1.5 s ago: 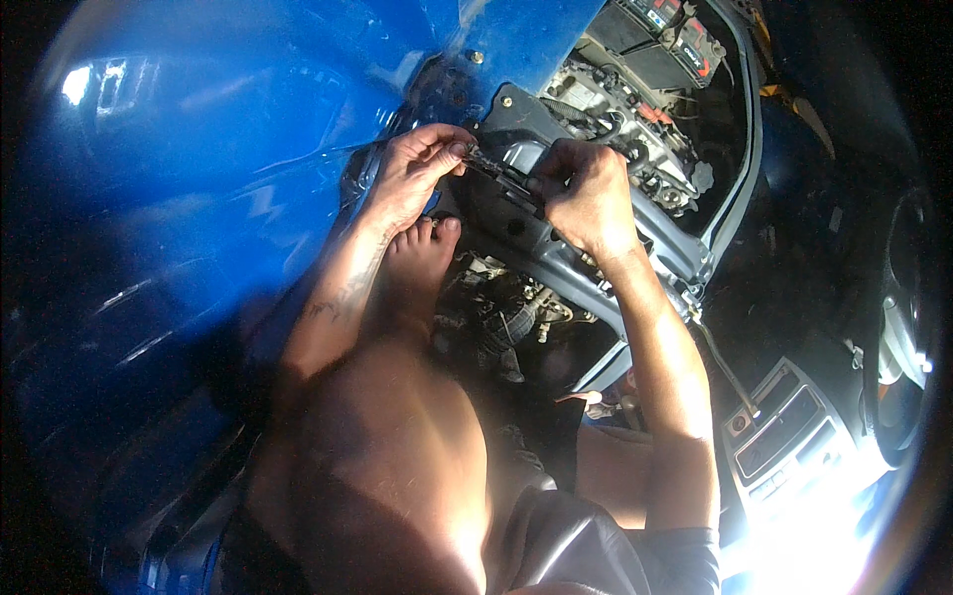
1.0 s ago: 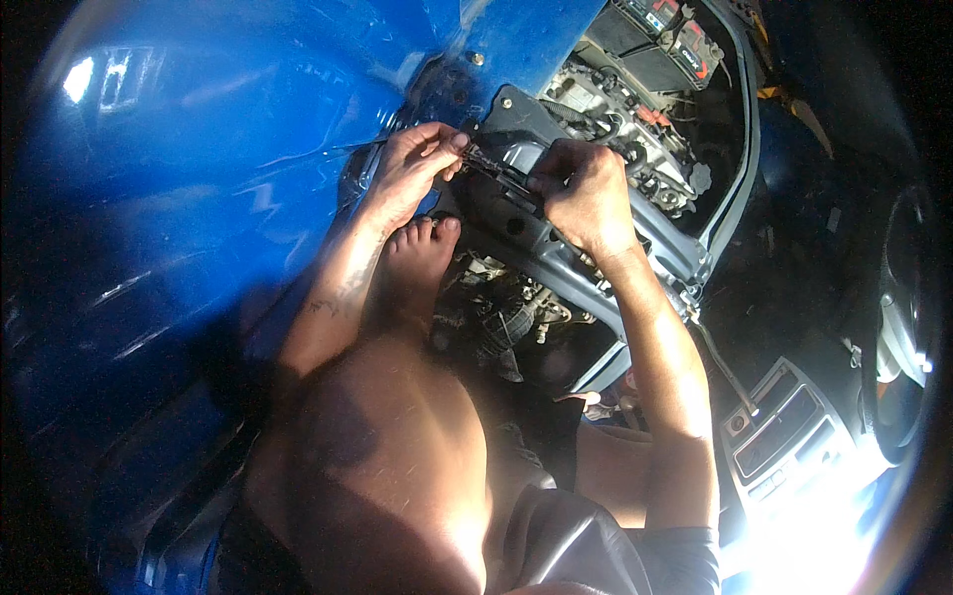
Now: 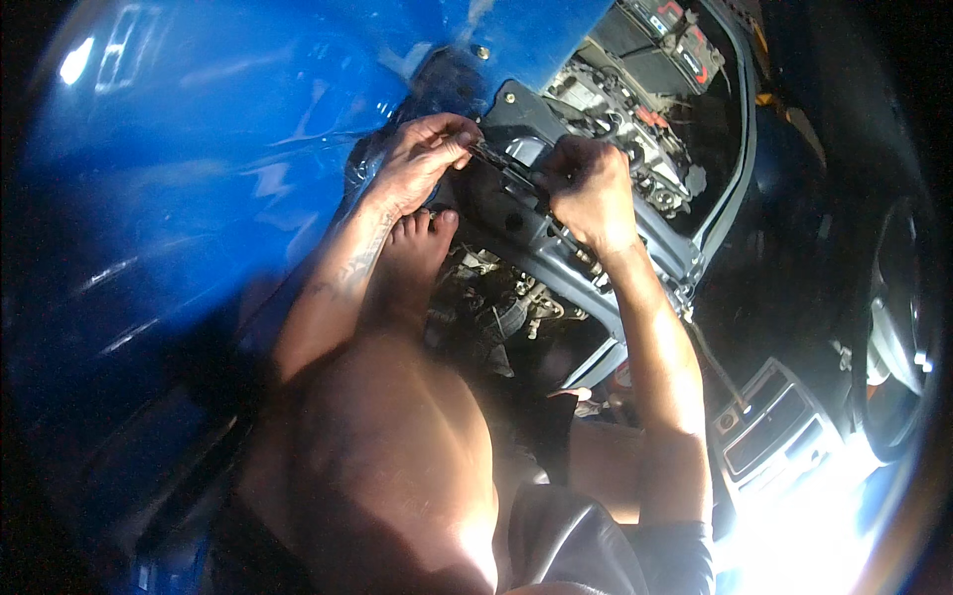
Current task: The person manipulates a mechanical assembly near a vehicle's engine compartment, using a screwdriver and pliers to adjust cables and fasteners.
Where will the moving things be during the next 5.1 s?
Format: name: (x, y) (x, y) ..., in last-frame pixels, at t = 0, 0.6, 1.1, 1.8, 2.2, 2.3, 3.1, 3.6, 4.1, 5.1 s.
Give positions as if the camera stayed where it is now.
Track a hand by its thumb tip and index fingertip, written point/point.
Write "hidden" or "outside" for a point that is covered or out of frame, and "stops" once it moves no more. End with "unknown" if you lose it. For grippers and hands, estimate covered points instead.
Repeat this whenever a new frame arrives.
chrome ratchet wrench: hidden hidden hidden hidden hidden hidden (654, 412) (604, 361) (612, 431) (535, 362)
chrome deep socket: hidden hidden hidden hidden hidden hidden (612, 387) (566, 293) (449, 107) (441, 135)
left hand: (466, 140)/(475, 134) (432, 119)/(450, 116) (444, 113)/(460, 114) (434, 73)/(436, 76) (488, 122)/(478, 114) (499, 136)/(489, 125) (598, 412)/(638, 374) (562, 347)/(554, 329) (478, 101)/(488, 82) (452, 100)/(444, 129)
right hand: (555, 180)/(555, 174) (507, 175)/(510, 158) (532, 243)/(527, 234) (566, 364)/(564, 365) (565, 338)/(568, 341) (565, 345)/(570, 345) (663, 422)/(671, 406) (599, 382)/(616, 360) (616, 449)/(631, 437) (543, 383)/(551, 366)

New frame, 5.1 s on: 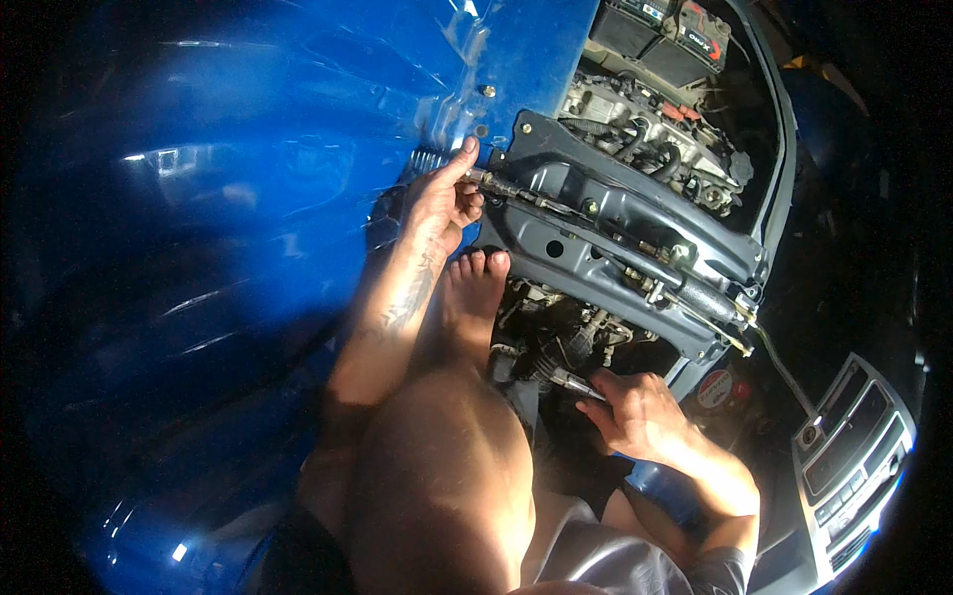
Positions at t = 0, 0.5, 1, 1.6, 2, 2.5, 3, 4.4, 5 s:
chrome ratchet wrench: (581, 387) (582, 384) (576, 385) (574, 385) (568, 387) (570, 383) (561, 381) (591, 384) (595, 378)
left hand: (469, 141)/(471, 169) (477, 138)/(476, 171) (455, 161)/(469, 145) (455, 163)/(463, 145) (457, 153)/(467, 149) (463, 156)/(471, 146) (437, 166)/(450, 146) (437, 179)/(464, 175) (441, 175)/(467, 163)
right hand: (588, 408)/(599, 390) (587, 405)/(600, 390) (582, 406)/(595, 391) (579, 406)/(594, 392) (574, 406)/(586, 386) (576, 402)/(588, 387) (569, 399)/(581, 387) (595, 399)/(604, 389) (597, 390)/(606, 383)

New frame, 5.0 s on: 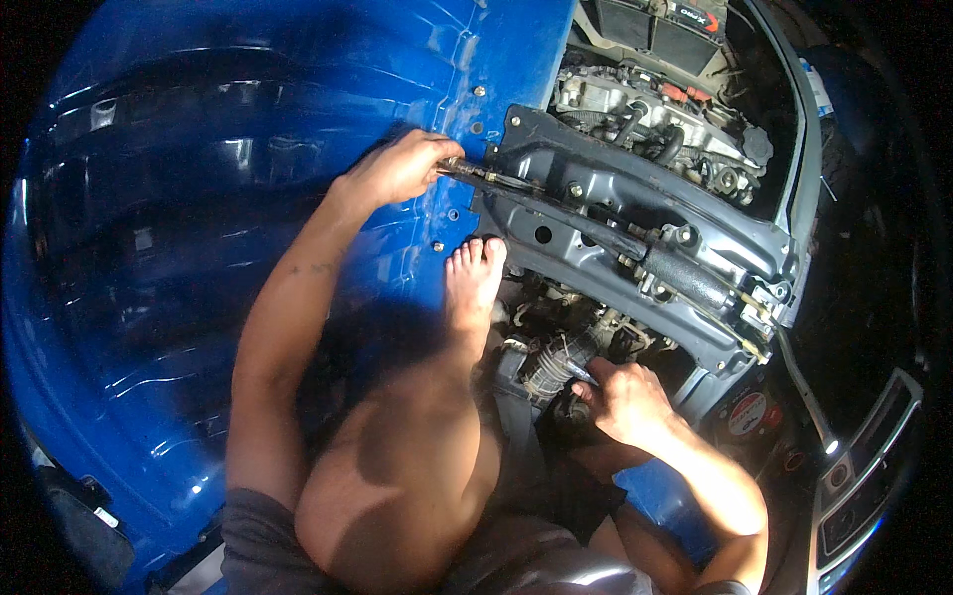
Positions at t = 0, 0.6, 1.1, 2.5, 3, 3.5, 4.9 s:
chrome ratchet wrench: (584, 375) (582, 373) (585, 370) (582, 363) (587, 364) (585, 364) (554, 342)
left hand: (434, 168)/(457, 156) (434, 172)/(461, 151) (436, 165)/(452, 145) (427, 163)/(452, 149) (441, 168)/(463, 150) (431, 165)/(453, 144) (408, 115)/(428, 151)
right hand: (583, 387)/(598, 383) (585, 388)/(599, 380) (586, 386)/(600, 378) (583, 380)/(599, 373) (587, 379)/(601, 373) (587, 377)/(599, 370) (554, 359)/(570, 354)

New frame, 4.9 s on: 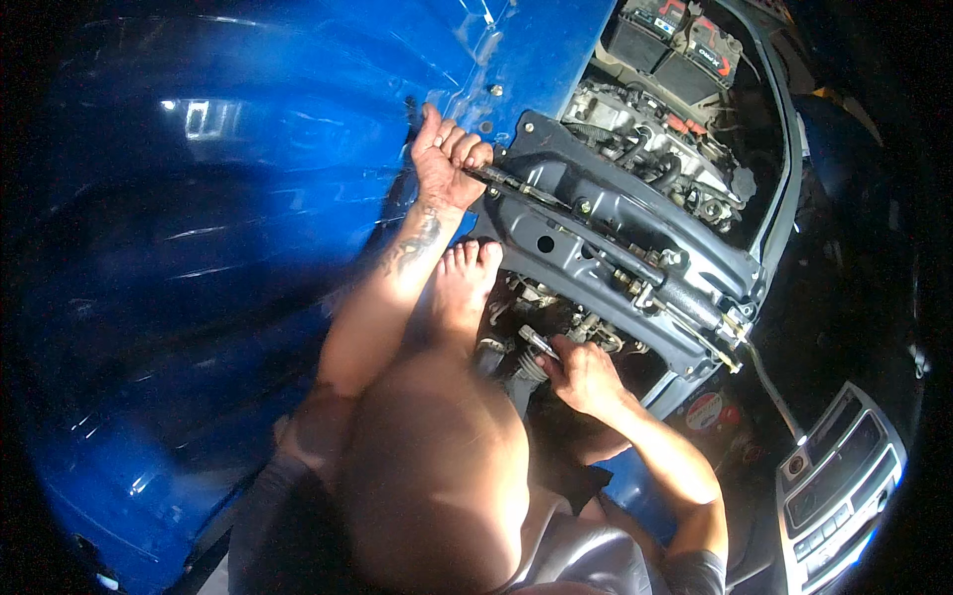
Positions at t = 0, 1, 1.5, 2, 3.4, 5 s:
chrome ratchet wrench: (543, 345) (518, 346) (514, 344) (510, 346) (504, 347) (658, 345)
left hand: (421, 104)/(437, 145) (451, 107)/(465, 108) (430, 92)/(455, 116) (448, 117)/(461, 120) (457, 120)/(463, 118) (453, 156)/(452, 150)
right hand: (545, 362)/(558, 357) (521, 362)/(534, 353) (517, 362)/(531, 355) (514, 360)/(526, 352) (510, 363)/(523, 353) (707, 322)/(687, 310)

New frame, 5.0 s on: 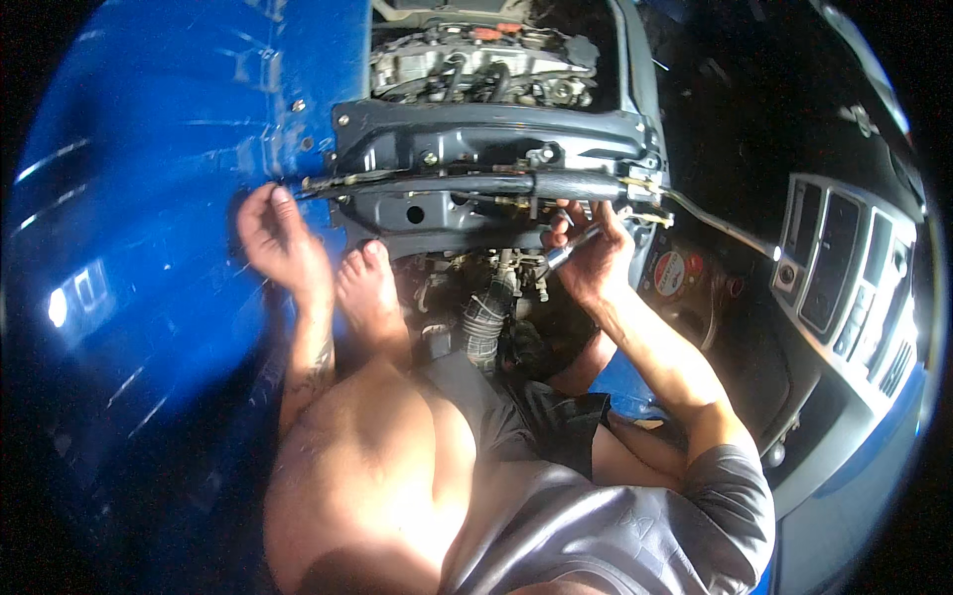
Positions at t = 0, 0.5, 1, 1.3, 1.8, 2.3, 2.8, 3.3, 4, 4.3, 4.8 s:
chrome ratchet wrench: (575, 244) (599, 234) (637, 240) (598, 245) (567, 243) (579, 252) (599, 217) (604, 220) (609, 217) (611, 214) hidden
handbrake lever with black grip: (514, 184) (514, 182) (501, 188) (499, 188) (489, 183) (494, 198) (513, 183) (521, 184) (525, 192) (523, 191) (527, 180)
left hand: (278, 192)/(276, 187) (463, 322)/(448, 315) (474, 308)/(447, 310) (464, 277)/(443, 286) (468, 279)/(450, 283) (470, 285)/(444, 298) (375, 254)/(377, 271) (301, 176)/(309, 183) stops
right hand: (611, 195)/(584, 195) (633, 177)/(600, 159) (626, 201)/(610, 167) (670, 191)/(598, 148) (645, 179)/(577, 158) (640, 185)/(586, 166) (620, 163)/(596, 163) (613, 166)/(606, 170) (612, 172)/(598, 175) (612, 171)/(596, 173) (599, 168)/(604, 174)

